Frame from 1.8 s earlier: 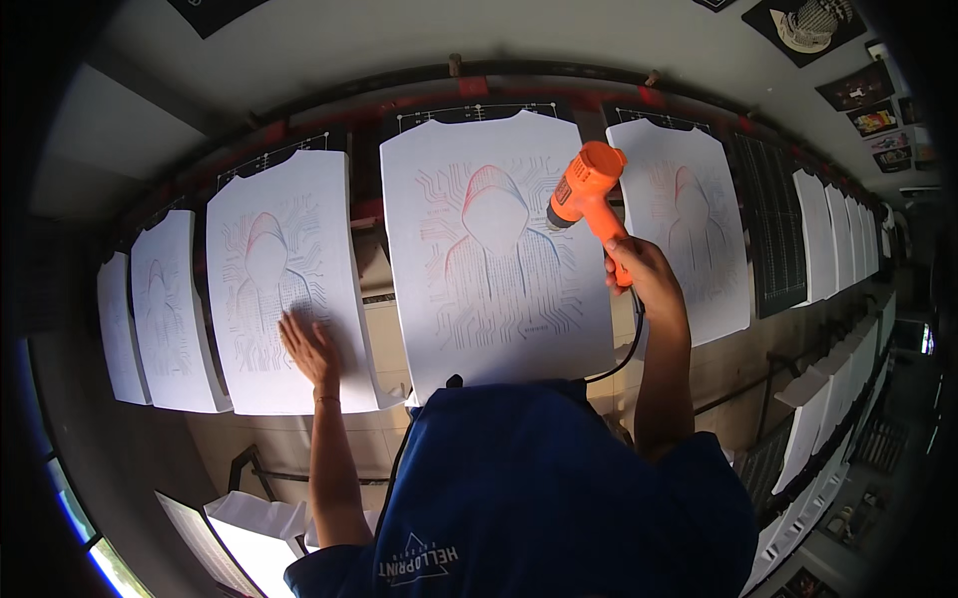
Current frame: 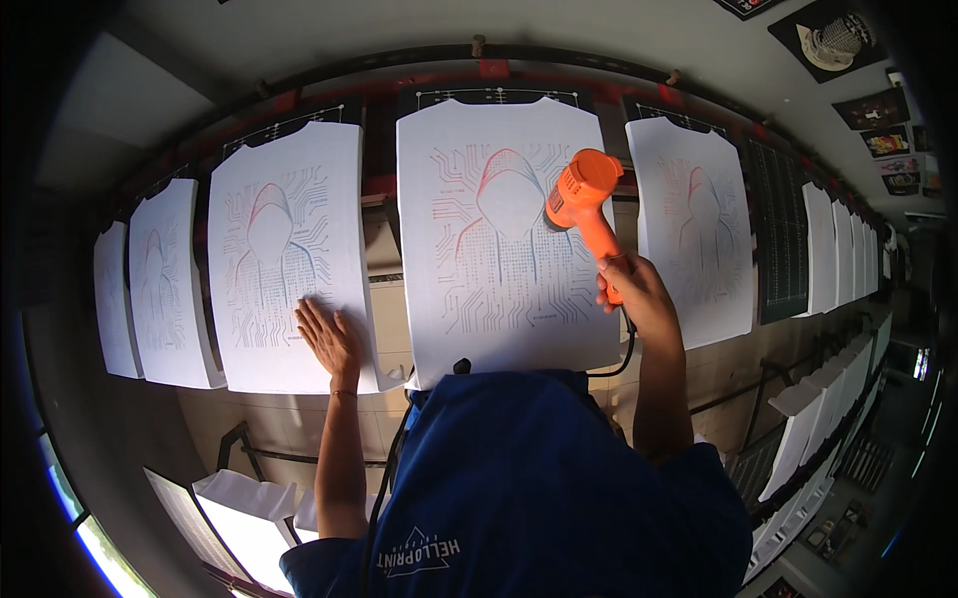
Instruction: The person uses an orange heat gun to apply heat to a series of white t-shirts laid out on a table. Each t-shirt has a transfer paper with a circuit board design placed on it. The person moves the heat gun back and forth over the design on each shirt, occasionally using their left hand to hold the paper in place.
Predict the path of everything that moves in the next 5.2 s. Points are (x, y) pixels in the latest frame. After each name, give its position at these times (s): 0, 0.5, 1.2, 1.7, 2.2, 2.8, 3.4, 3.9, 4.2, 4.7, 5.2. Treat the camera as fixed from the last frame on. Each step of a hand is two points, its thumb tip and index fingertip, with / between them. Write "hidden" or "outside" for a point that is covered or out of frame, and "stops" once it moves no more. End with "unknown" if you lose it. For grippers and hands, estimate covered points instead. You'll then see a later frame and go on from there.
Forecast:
orange heat gun: (588, 209) (574, 238) (604, 225) (618, 233) (624, 262) (608, 271) (586, 210) (575, 259) (580, 279) (612, 270) (628, 292)
left hand: (330, 313)/(301, 301) (272, 319)/(248, 323) (264, 323)/(241, 327) (333, 313)/(304, 298) (281, 316)/(254, 319) (329, 332)/(300, 323) (361, 339)/(330, 328) (332, 339)/(303, 341) unknown
right hand: (600, 261)/(597, 269) (599, 290)/(597, 298) (613, 274)/(609, 282) (625, 282)/(621, 291) (632, 316)/(628, 322) (624, 326)/(619, 330) (607, 255)/(604, 265) (610, 303)/(607, 308) (613, 330)/(608, 330) (635, 322)/(630, 322) (652, 340)/(646, 338)

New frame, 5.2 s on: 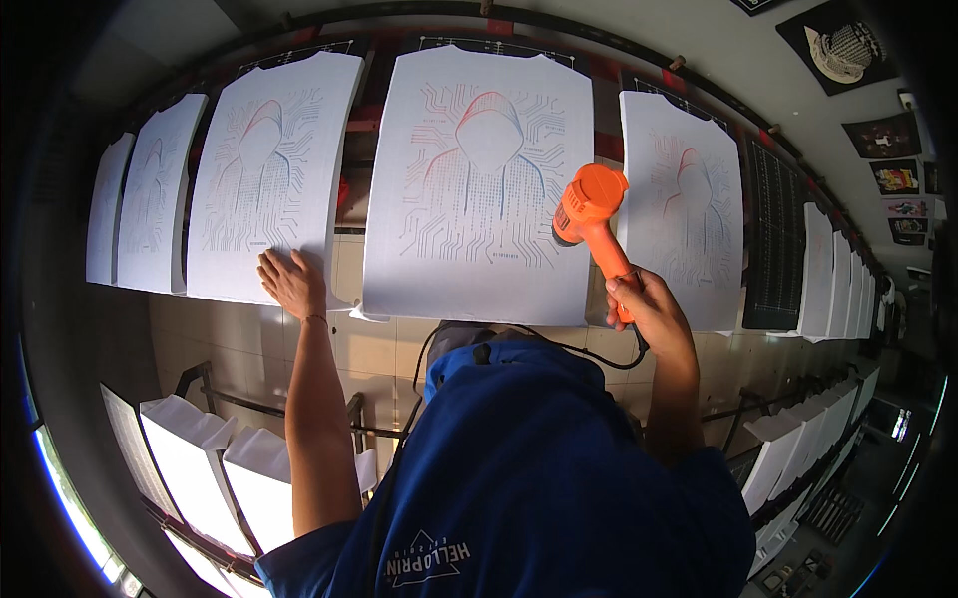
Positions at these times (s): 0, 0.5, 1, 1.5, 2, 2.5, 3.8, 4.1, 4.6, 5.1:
orange heat gun: (593, 224) (588, 230) (565, 213) (572, 235) (591, 257) (563, 250) (534, 186) (533, 156) (512, 149) (495, 128)
right hand: (615, 278)/(611, 283) (613, 286)/(607, 290) (588, 273)/(587, 281) (600, 292)/(596, 298) (614, 313)/(610, 318) (588, 310)/(585, 313) (554, 244)/(553, 254) (544, 208)/(542, 224) (519, 198)/(518, 216) (495, 177)/(497, 196)

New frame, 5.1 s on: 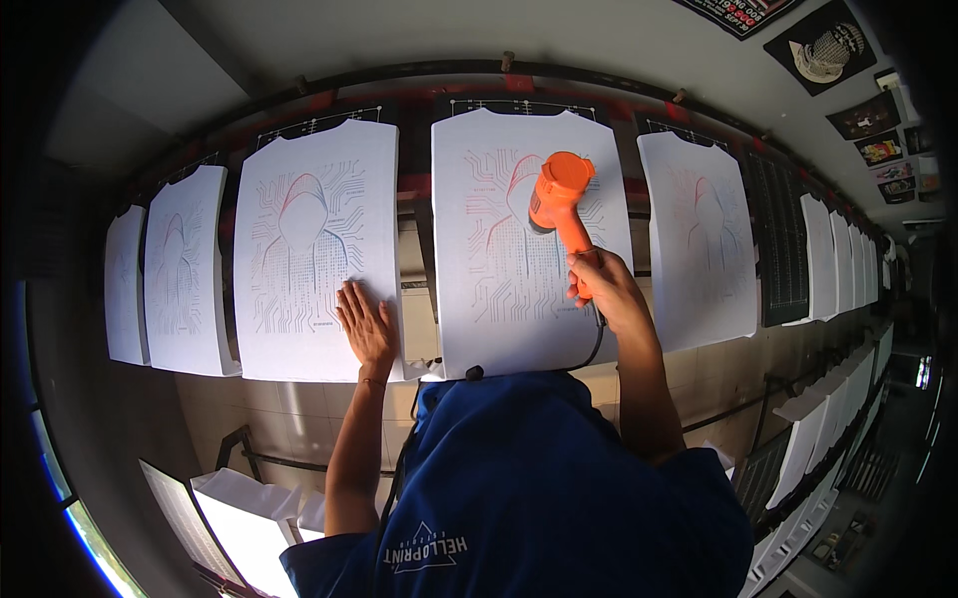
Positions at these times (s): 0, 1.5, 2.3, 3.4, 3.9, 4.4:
orange heat gun: (563, 208) (588, 249) (602, 277) (589, 302) (555, 314) (530, 310)
left hand: (379, 302)/(351, 283) outside/(734, 579) outside/(732, 594) (309, 295)/(294, 280) (339, 313)/(310, 305) (294, 299)/(267, 299)
right hand: (572, 255)/(570, 268) (601, 300)/(597, 311) (615, 329)/(612, 339) (604, 357)/(597, 360) (581, 360)/(577, 366) (551, 365)/(548, 369)

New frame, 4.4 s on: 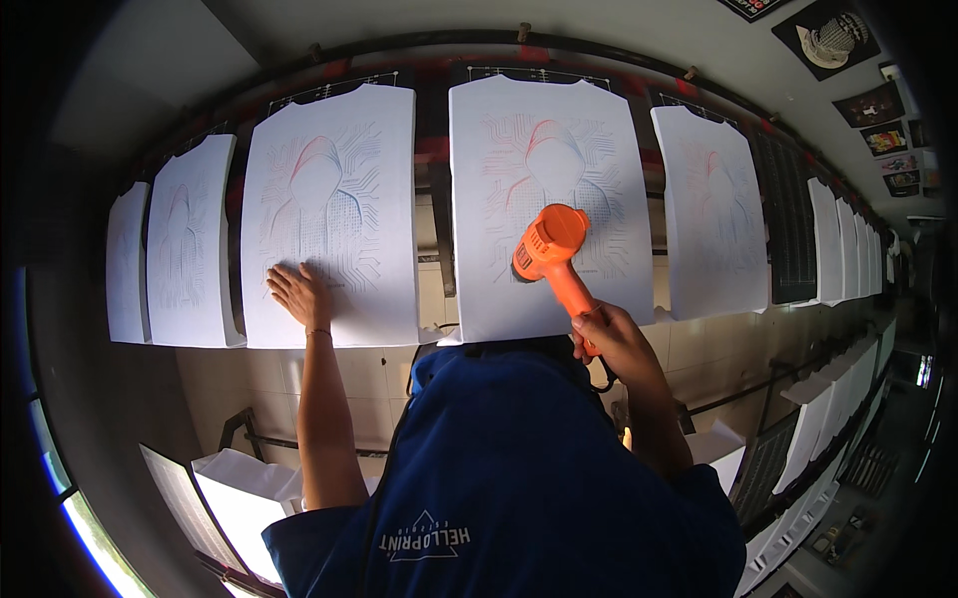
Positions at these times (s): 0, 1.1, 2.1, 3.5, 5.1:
orange heat gun: (554, 262) (548, 226) (548, 155) (592, 159) (695, 261)
left hand: (304, 265)/(275, 266) (354, 260)/(324, 249) (371, 277)/(339, 270) (441, 231)/(435, 216) (669, 364)/(668, 359)
right hand: (577, 318)/(572, 324) (574, 275)/(573, 284) (571, 202)/(570, 215) (604, 208)/(601, 221) (690, 316)/(676, 308)

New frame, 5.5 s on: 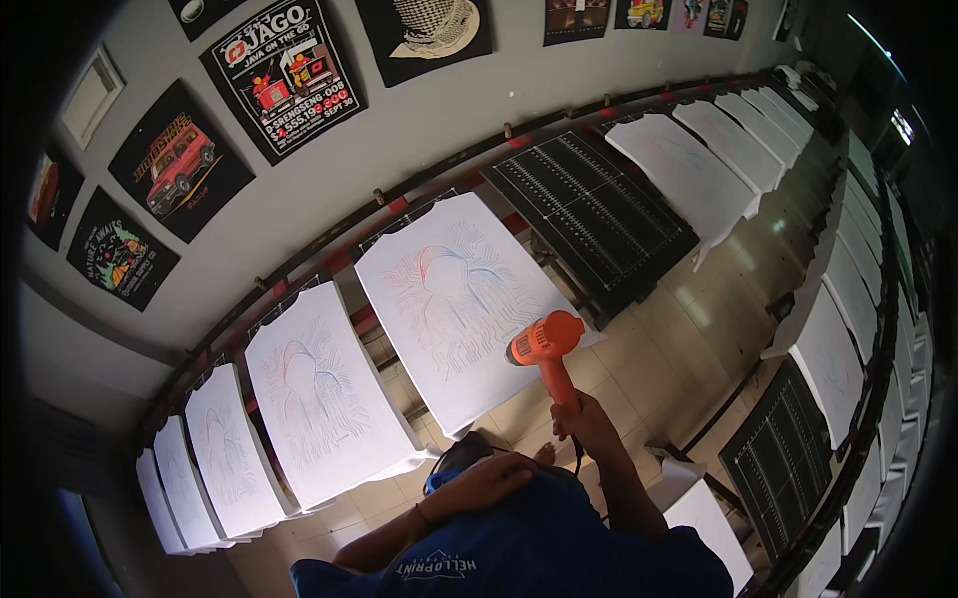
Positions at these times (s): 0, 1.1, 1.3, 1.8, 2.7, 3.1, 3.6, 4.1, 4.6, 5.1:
orange heat gun: (549, 356) (426, 204) (427, 206) (444, 208) (456, 193) (462, 195) (479, 203) (453, 209) (471, 214) (441, 221)
left hand: (527, 475)/(534, 468) (401, 363)/(394, 367) stops
right hand: (552, 409)/(552, 407) (445, 220)/(453, 228) (446, 220)/(456, 229) (465, 220)/(475, 230) (471, 206)/(480, 215) (479, 210)/(488, 218) (496, 219)/(506, 228) (477, 222)/(485, 230) (492, 231)/(501, 239) (466, 236)/(476, 244)

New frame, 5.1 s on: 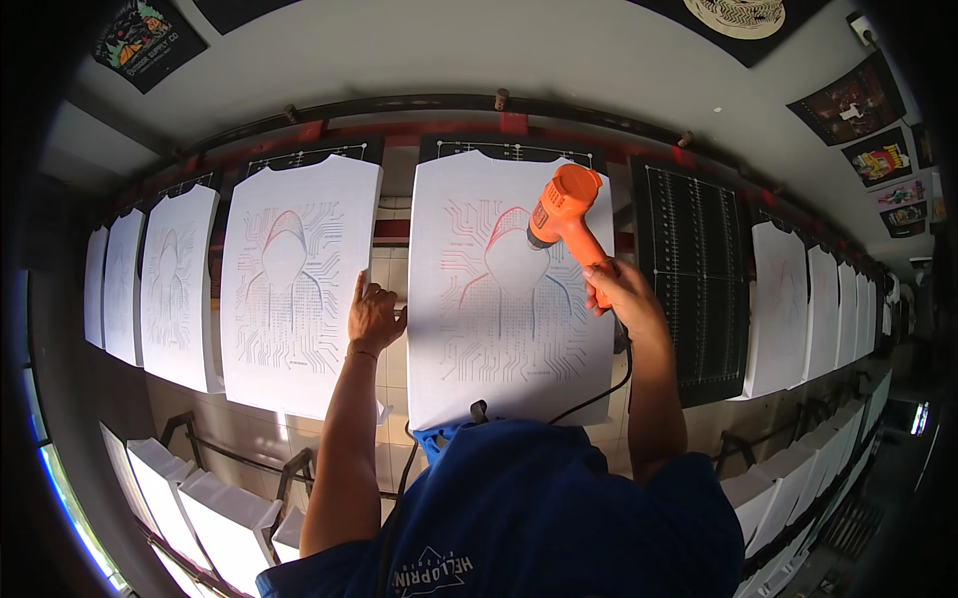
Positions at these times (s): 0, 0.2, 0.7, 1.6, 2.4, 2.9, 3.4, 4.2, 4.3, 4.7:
orange heat gun: (567, 220) (557, 209) (560, 214) (621, 252) (602, 273) (586, 276) (615, 300) (615, 349) (606, 354) (613, 371)
left hand: (406, 307)/(393, 307) (405, 308)/(392, 308) (406, 308)/(393, 308) (303, 326)/(347, 339) unknown
right hand: (585, 270)/(585, 280) (575, 256)/(576, 265) (576, 262)/(577, 272) (621, 295)/(616, 303) (610, 319)/(606, 330) (592, 328)/(589, 336) (618, 348)/(614, 353) (614, 398)/(611, 401) (617, 402)/(613, 405) (615, 420)/(612, 418)

